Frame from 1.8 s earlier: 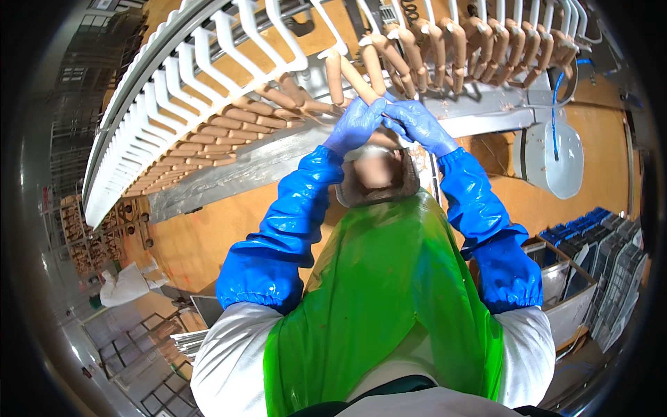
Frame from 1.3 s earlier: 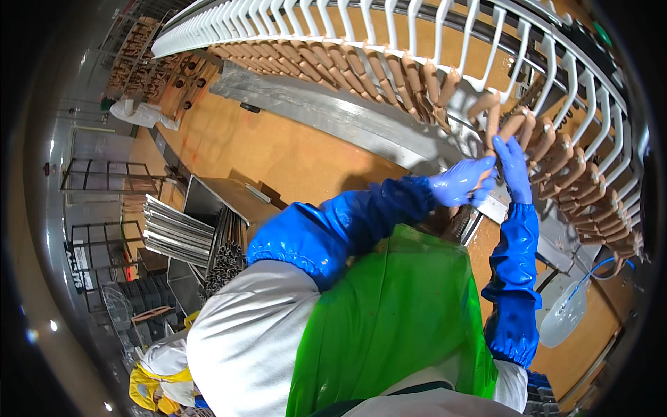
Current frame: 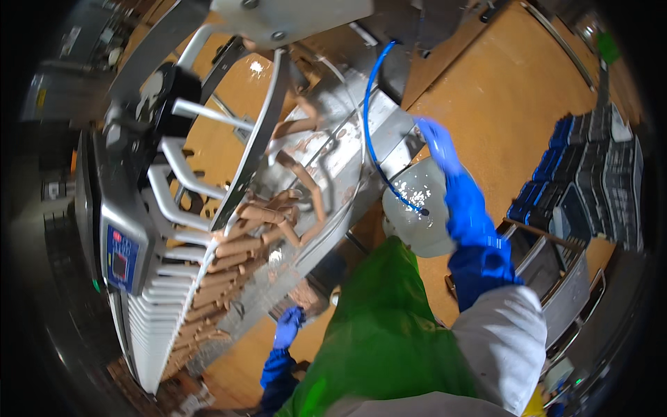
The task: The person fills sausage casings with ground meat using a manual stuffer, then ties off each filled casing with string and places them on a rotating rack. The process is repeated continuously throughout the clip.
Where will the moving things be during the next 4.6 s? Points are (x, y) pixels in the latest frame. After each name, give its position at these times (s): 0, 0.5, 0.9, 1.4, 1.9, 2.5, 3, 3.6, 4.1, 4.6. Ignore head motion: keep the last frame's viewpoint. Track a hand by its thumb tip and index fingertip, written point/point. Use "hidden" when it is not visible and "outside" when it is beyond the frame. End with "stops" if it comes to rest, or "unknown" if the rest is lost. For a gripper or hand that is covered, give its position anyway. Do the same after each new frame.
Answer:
long chain of sausage links: (214, 297) (214, 297) (214, 297) (202, 307) (200, 345) (209, 363) (194, 359) (196, 356) (191, 323) (186, 319)
left hand: (298, 310)/(303, 309) (317, 257)/(327, 255) (257, 328)/(263, 327) (221, 306)/(217, 304) (217, 362)/(217, 361) (199, 368)/(209, 370) (192, 371)/(192, 366) (211, 368)/(211, 366) (177, 323)/(185, 319) (177, 332)/(189, 326)
right hand: (424, 127)/(417, 122) (316, 257)/(304, 254) (227, 324)/(225, 318) (252, 334)/(255, 329) (209, 360)/(213, 353) (209, 371)/(207, 374) (196, 362)/(187, 358) (203, 353)/(196, 349) (210, 338)/(211, 333) (214, 318)/(218, 313)

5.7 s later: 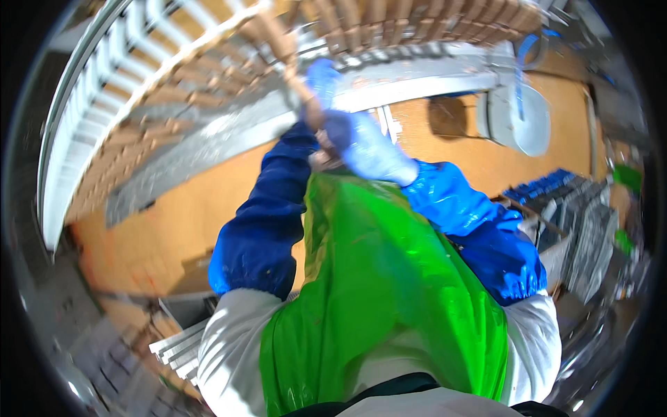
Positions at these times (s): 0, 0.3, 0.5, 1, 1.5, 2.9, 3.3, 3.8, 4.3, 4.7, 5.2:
bunch of sausage links: hidden hidden hidden hidden hidden (303, 37) (303, 37) (321, 46) (334, 53) (352, 47) (350, 50)
long chain of sausage links: (297, 78) (276, 69) (314, 103) (292, 69) (220, 78) stops
chain of sausage links: hidden hidden hidden hidden hidden (361, 38) (350, 52) (370, 51) (349, 44) (367, 46) (392, 5)
left hand: (320, 91)/(319, 88) (319, 105)/(317, 96) (318, 119)/(326, 108) (318, 108)/(311, 84) (293, 96)/(291, 89) (375, 86)/(375, 80) (377, 97)/(381, 108) (329, 80)/(331, 76) (353, 85)/(356, 81) (362, 107)/(362, 103) (353, 87)/(347, 81)
right hand: (329, 138)/(326, 139) (295, 116)/(297, 114) (334, 125)/(336, 130) (304, 99)/(306, 103) (331, 33)/(339, 20) (395, 69)/(383, 73) (380, 84)/(367, 88) (407, 67)/(400, 73) (359, 81)/(357, 81) (361, 84)/(357, 79) (374, 78)/(368, 72)

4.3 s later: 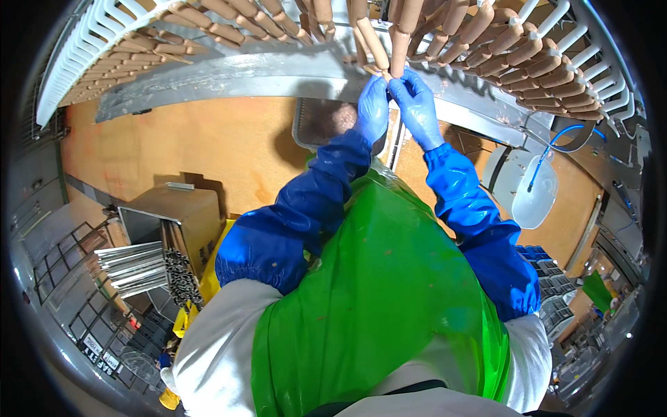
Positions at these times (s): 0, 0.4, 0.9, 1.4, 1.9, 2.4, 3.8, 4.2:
bunch of sausage links: (380, 44) (394, 48) (394, 48) (360, 42) (343, 42) (462, 159) hidden hidden
long chain of sausage links: (261, 21) (261, 21) (261, 21) (261, 21) (261, 21) (261, 21) outside outside
chain of sausage links: (402, 42) (417, 53) (462, 26) stops
left hand: (387, 82)/(392, 79) (383, 109)/(385, 105) (385, 85)/(383, 75) (369, 103)/(364, 94) (370, 65)/(369, 42) (398, 139)/(413, 129) outside outside
right hand: (394, 81)/(393, 80) (395, 85)/(394, 79) (411, 86)/(409, 77) (375, 96)/(371, 98) (408, 100)/(404, 101) (495, 142)/(480, 122) unknown

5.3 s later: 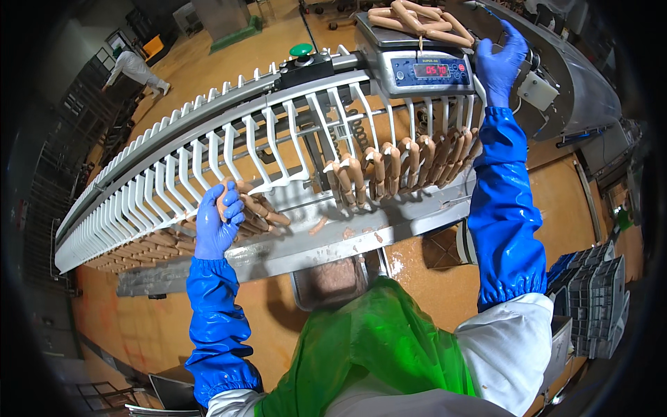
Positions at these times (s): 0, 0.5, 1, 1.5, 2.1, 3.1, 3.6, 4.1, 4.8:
long chain of sausage links: (226, 200) (274, 222) (292, 197) (277, 186) (289, 192) (291, 196) (271, 209) stops
chain of sausage links: (351, 179) (351, 179) (351, 179) (351, 179) (351, 179) (351, 179) (351, 179) (338, 192) (325, 218)
left hand: (221, 185)/(231, 184) (278, 237)/(287, 233) (296, 213)/(301, 213) (256, 192)/(274, 200) (307, 228)/(308, 227) (299, 232)/(298, 223) (288, 243)/(287, 240) (349, 224)/(348, 215) (340, 270)/(340, 271)
right hand: (483, 40)/(498, 23) (300, 211)/(285, 220) (313, 211)/(314, 213) (283, 200)/(282, 189) (293, 219)/(300, 217) (309, 202)/(305, 199) (298, 234)/(298, 233) (377, 234)/(375, 236) (345, 247)/(340, 255)

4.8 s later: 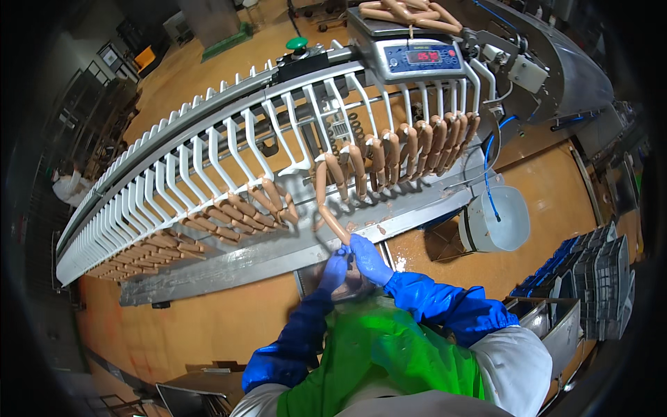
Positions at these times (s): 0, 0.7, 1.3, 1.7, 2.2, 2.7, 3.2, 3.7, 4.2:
chain of sausage links: (328, 206) (321, 184) (320, 202) (324, 174) (340, 177) (341, 178) (440, 145) (455, 136) (468, 133)
left hand: (345, 264)/(345, 264) (297, 236)/(298, 230) (318, 247)/(320, 242) (350, 208)/(341, 193) (357, 193)/(361, 193) (338, 185)/(348, 194) (450, 174)/(444, 159) (462, 157)/(456, 155) (468, 126)/(460, 129)
right hand: (349, 236)/(345, 246) (304, 214)/(312, 212) (342, 217)/(341, 218) (320, 165)/(313, 162) (355, 191)/(357, 199) (346, 185)/(337, 179) (442, 182)/(446, 170) (459, 152)/(450, 150) (461, 147)/(453, 141)

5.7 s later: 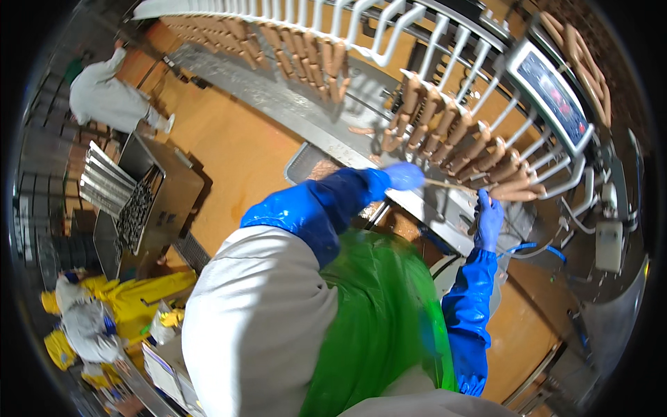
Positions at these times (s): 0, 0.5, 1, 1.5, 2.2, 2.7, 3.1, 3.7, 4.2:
chain of sausage links: (511, 191) (529, 210) (521, 223) (509, 214) stops
small sausage scrap: (361, 130) (361, 130) (361, 130) (361, 130) (361, 130) (345, 130) (316, 149) hidden hidden
left hand: (417, 185)/(414, 185) (513, 229)/(511, 221) (468, 222)/(463, 221) (326, 226)/(324, 226) (305, 232)/(305, 232) (299, 231)/(300, 230) (309, 215)/(308, 213) (399, 231)/(398, 228) (468, 288)/(472, 288)
right hand: (485, 192)/(481, 199) (520, 227)/(522, 226) (525, 238)/(519, 232) (399, 171)/(407, 177) (372, 163)/(377, 166) (346, 139)/(351, 137) (324, 154)/(321, 150) (458, 281)/(460, 280) (473, 285)/(472, 281)

